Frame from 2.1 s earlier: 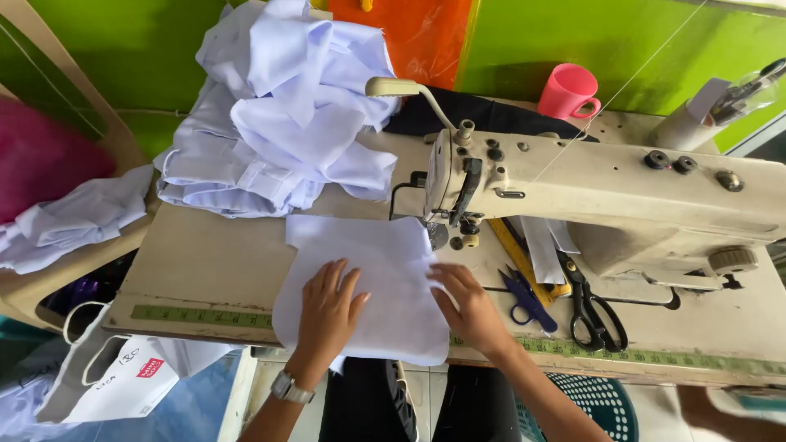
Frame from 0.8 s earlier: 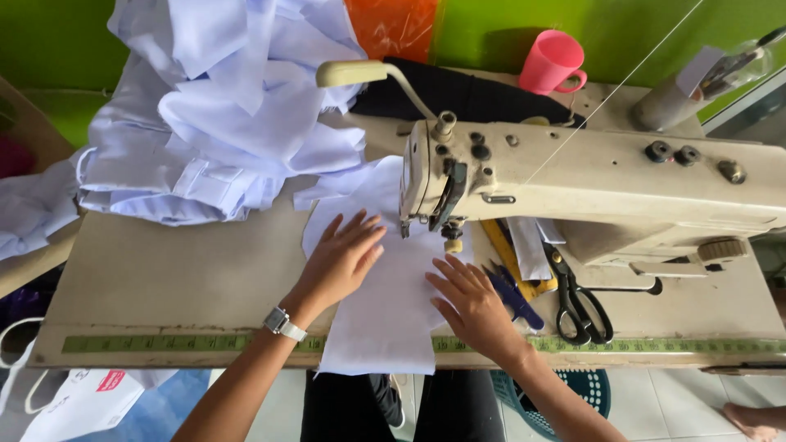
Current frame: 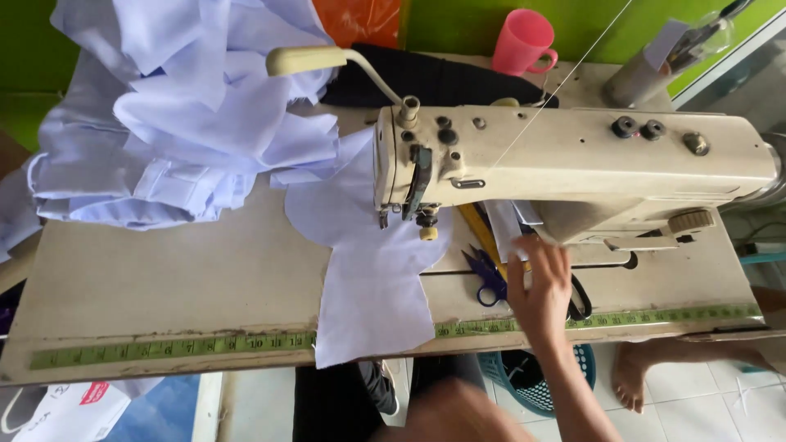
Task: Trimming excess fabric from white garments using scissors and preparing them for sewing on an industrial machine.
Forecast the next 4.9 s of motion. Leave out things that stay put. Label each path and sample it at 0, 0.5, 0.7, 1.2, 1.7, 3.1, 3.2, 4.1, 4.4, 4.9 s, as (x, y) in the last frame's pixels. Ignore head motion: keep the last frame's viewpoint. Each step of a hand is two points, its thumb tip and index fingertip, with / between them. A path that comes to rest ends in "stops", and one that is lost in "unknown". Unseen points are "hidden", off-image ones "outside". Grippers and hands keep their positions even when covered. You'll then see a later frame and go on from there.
white rounded fabric panel: (366, 221) (366, 221) (366, 221) (366, 221) (361, 238) (368, 258) (366, 261) (358, 260) stops
narrow white fabric strip: (506, 231) (469, 250) (385, 349) (365, 318) (523, 224) (519, 230) stops
left hand: (441, 366)/(462, 347) outside (340, 358)/(355, 335) (288, 352)/(301, 337) (359, 326)/(354, 327) (341, 360)/(341, 364) (325, 362)/(322, 367) (371, 258)/(377, 243) (380, 259)/(386, 233) (375, 259)/(378, 233)
right hand: (517, 255)/(513, 244) (488, 278)/(490, 276) (424, 325)/(417, 320) (400, 306)/(402, 304) (534, 237)/(553, 218) (416, 371)/(409, 369) (401, 391)/(404, 378) (385, 238)/(393, 236) (398, 262)/(397, 259) (418, 179)/(417, 168)

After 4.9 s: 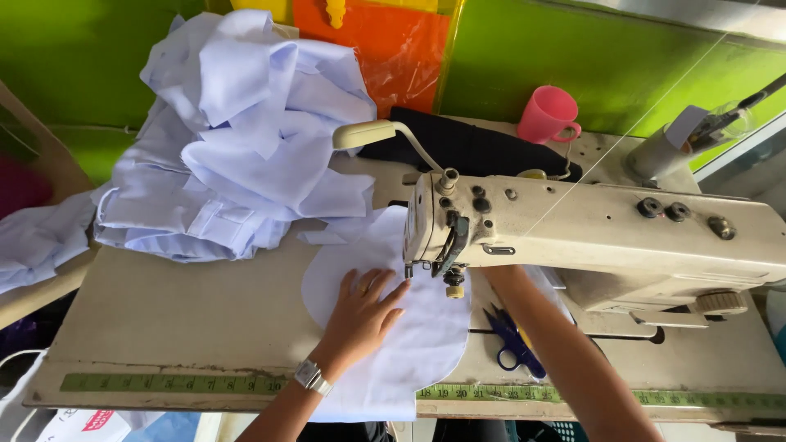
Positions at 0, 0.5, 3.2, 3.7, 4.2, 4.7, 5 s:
white rounded fabric panel: (386, 304) (376, 301) (372, 285) (362, 288) (367, 292) stops
large black tailor's scissors: (580, 361) (580, 361) hidden hidden (444, 412) (433, 412) (423, 408)
left hand: (400, 309)/(406, 284) (346, 331)/(350, 303) (357, 336)/(351, 301) (358, 414)/(348, 381) stops
right hand: (446, 236)/(446, 225) (452, 336)/(440, 318) unknown

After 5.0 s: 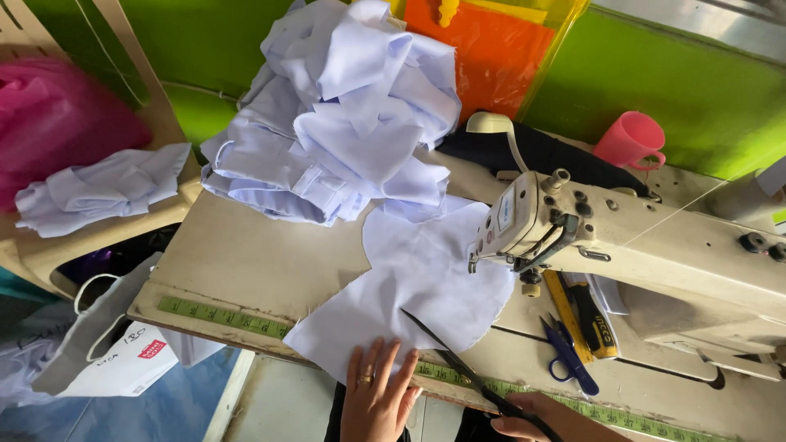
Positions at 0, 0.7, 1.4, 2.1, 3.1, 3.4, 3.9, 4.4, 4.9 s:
large black tailor's scissors: (485, 388) (470, 385) (460, 378) (438, 353) (632, 412) (637, 334) (623, 342) stops
white fabric offcut: hidden hidden hidden (344, 330) (372, 336) (384, 329) (525, 432) (721, 380) (698, 404)
left hand: (420, 385)/(414, 351) (415, 390)/(409, 355) (415, 387)/(409, 355) (411, 385)/(405, 353) (366, 355)/(358, 341) (348, 345)/(358, 334) outside (423, 364)/(432, 344) (411, 329)/(416, 294)
right hand: (495, 418)/(493, 408) (474, 416)/(503, 432) (460, 408)/(483, 425) (436, 380)/(456, 395) (626, 432)/(634, 434) (642, 368)/(667, 388) (606, 419)/(611, 380) (741, 392)/(741, 394) (637, 330)/(638, 319)

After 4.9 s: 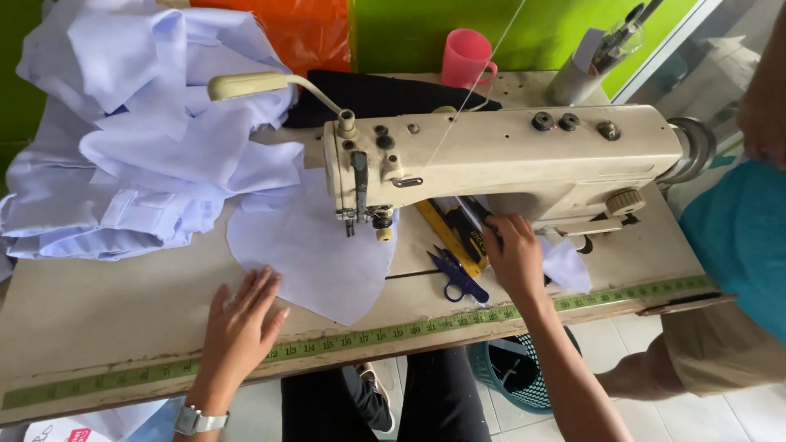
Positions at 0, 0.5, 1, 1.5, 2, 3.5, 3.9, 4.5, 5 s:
white rounded fabric panel: (313, 252) (327, 271) (329, 271) (333, 272) (334, 270) (342, 272) (327, 280) stops
narrow white fabric strip: (476, 215) (420, 251) (347, 298) (352, 291) (352, 291) (354, 315) (349, 305) (345, 301) (344, 301)
left hand: (287, 311)/(279, 277) (318, 339)/(313, 316) (285, 305)/(293, 290) (341, 265)/(351, 248) (308, 258)/(313, 245) (257, 277)/(255, 267) (320, 323)/(319, 302) (310, 302)/(302, 302) (311, 325)/(313, 321)
right hand: (489, 231)/(489, 221) (397, 280)/(393, 275) (366, 308)/(360, 303) (359, 250)/(359, 241) (377, 239)/(384, 233) (382, 336)/(366, 328) (401, 287)/(390, 281) (385, 304)/(379, 303) (383, 312)/(379, 307)

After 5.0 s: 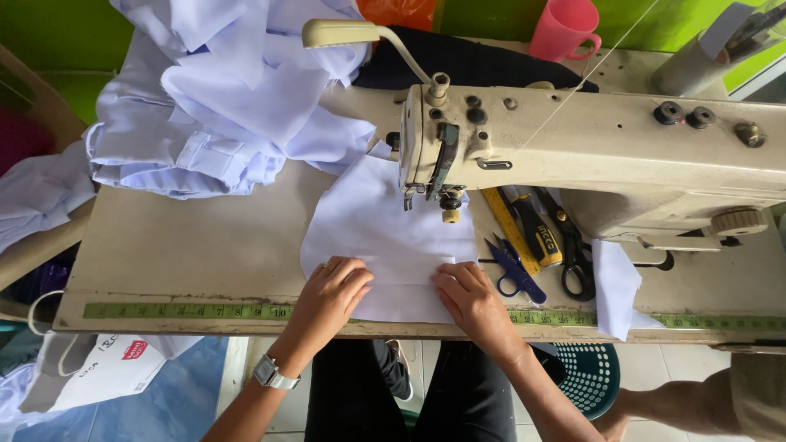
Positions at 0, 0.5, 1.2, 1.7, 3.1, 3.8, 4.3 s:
white rounded fabric panel: (391, 246) (389, 243) (387, 239) (387, 239) (389, 221) (392, 234) (385, 234)
left hand: (365, 288)/(368, 284) (363, 286)/(367, 280) (361, 285)/(367, 279) (366, 308)/(368, 282) (366, 253)/(367, 258) (366, 284)/(363, 278) (359, 300)/(361, 296)
right hand: (440, 288)/(437, 282) (442, 269)/(440, 250) (433, 282)/(425, 271) (434, 299)/(436, 298) (442, 276)/(447, 271) (451, 282)/(450, 276) (418, 259)/(426, 257)

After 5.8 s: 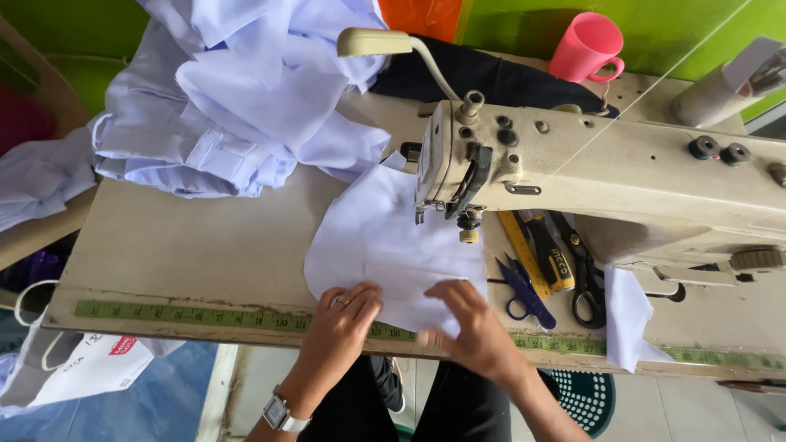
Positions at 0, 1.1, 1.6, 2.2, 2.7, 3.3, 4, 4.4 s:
white rounded fabric panel: (393, 252) (395, 239) (395, 240) (407, 244) (417, 267) (409, 265) (423, 281) (442, 296)
narrow white fabric strip: (411, 280) hidden hidden (410, 275) (380, 279) (369, 263) (383, 272) (404, 289)
left hand: (364, 312)/(377, 308) (377, 275)/(376, 275) (383, 281)/(389, 270) (394, 294)/(393, 277) (376, 294)/(372, 262) (374, 289)/(375, 247) (382, 299)/(389, 255) (404, 321)/(422, 277)
right hand: (419, 339)/(425, 295) (445, 293)/(458, 292) (447, 293)/(467, 265) (454, 312)/(447, 296) (358, 356)/(369, 337) (447, 226)/(451, 216) (452, 234)/(454, 221) (467, 326)/(477, 308)

